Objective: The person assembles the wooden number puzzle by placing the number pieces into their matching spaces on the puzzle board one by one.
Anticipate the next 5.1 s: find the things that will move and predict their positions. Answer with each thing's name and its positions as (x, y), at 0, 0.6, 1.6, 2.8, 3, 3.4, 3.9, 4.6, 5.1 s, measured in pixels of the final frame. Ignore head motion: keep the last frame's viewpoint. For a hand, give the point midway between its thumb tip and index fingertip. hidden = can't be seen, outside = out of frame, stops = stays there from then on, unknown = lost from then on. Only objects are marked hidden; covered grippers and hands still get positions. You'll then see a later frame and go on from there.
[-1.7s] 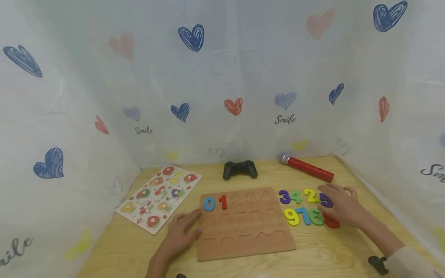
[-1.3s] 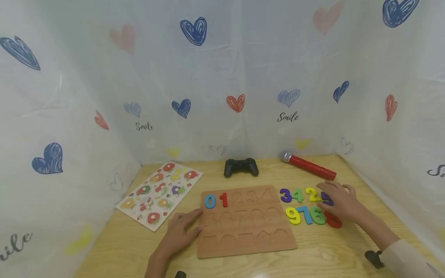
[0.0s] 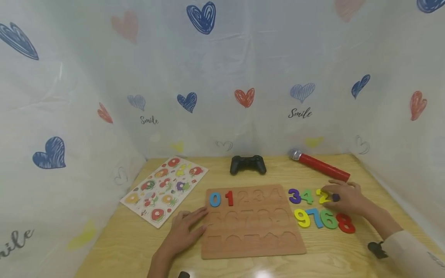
yellow number 2 piece: (323, 196) (322, 193) (312, 194) (299, 195) (298, 195) (295, 193) (290, 194) (284, 195) (278, 196)
right hand: (322, 201) (321, 198) (312, 199) (300, 200) (298, 200) (294, 200) (288, 200) (282, 201) (277, 202)

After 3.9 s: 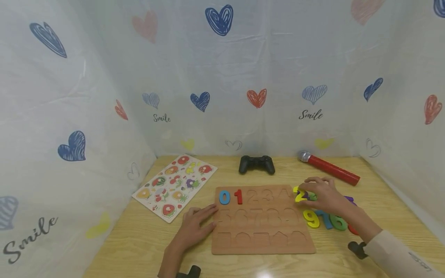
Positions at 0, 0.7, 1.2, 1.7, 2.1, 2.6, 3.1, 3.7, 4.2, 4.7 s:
yellow number 2 piece: (300, 194) (294, 195) (288, 196) (283, 196) (278, 196) (273, 196) (268, 196) (261, 196) (257, 196) (253, 196)
right hand: (298, 200) (292, 201) (286, 201) (281, 201) (276, 201) (270, 201) (265, 201) (258, 202) (254, 201) (251, 201)

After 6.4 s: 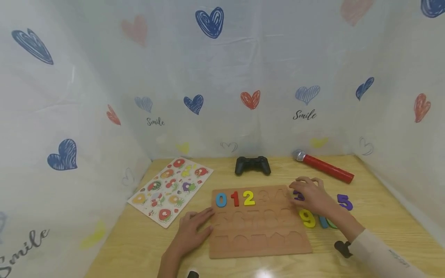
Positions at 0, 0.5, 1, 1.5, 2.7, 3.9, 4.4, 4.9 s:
purple number 3 piece: (299, 195) (300, 195) (300, 196) (300, 196) (289, 195) (278, 195) (273, 196) (269, 196)
right hand: (289, 198) (298, 198) (297, 199) (298, 199) (287, 200) (274, 200) (270, 199) (267, 199)

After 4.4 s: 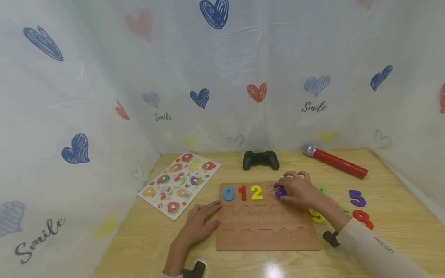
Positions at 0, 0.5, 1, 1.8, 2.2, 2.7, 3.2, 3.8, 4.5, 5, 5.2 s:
right hand: (277, 194) (274, 194) (271, 194) (269, 194) (273, 194) (290, 195) (305, 199) (319, 203) (323, 196) stops

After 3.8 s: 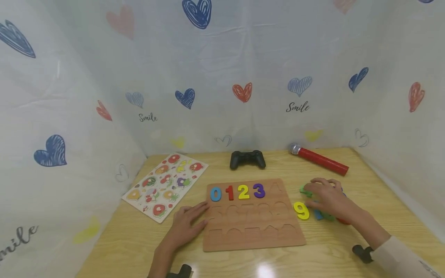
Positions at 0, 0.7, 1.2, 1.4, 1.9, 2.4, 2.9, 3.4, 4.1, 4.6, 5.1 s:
green number 4 piece: (307, 192) (307, 189) (306, 188) (307, 189) (304, 188) (300, 186) (293, 186) (287, 186) (281, 186) (279, 187) (277, 188)
right hand: (303, 200) (307, 193) (305, 192) (305, 192) (303, 192) (300, 190) (293, 191) (286, 191) (280, 191) (277, 191) (274, 192)

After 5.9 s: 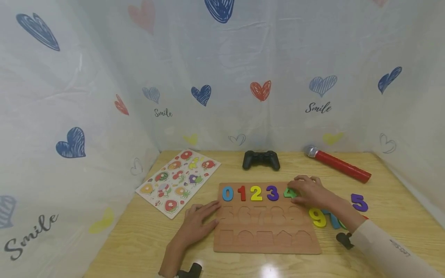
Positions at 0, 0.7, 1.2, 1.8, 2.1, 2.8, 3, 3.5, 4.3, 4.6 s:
right hand: (289, 196) (304, 197) (319, 201) (334, 204) (340, 205) (350, 206) (352, 207) (355, 206) (353, 207) (349, 206)

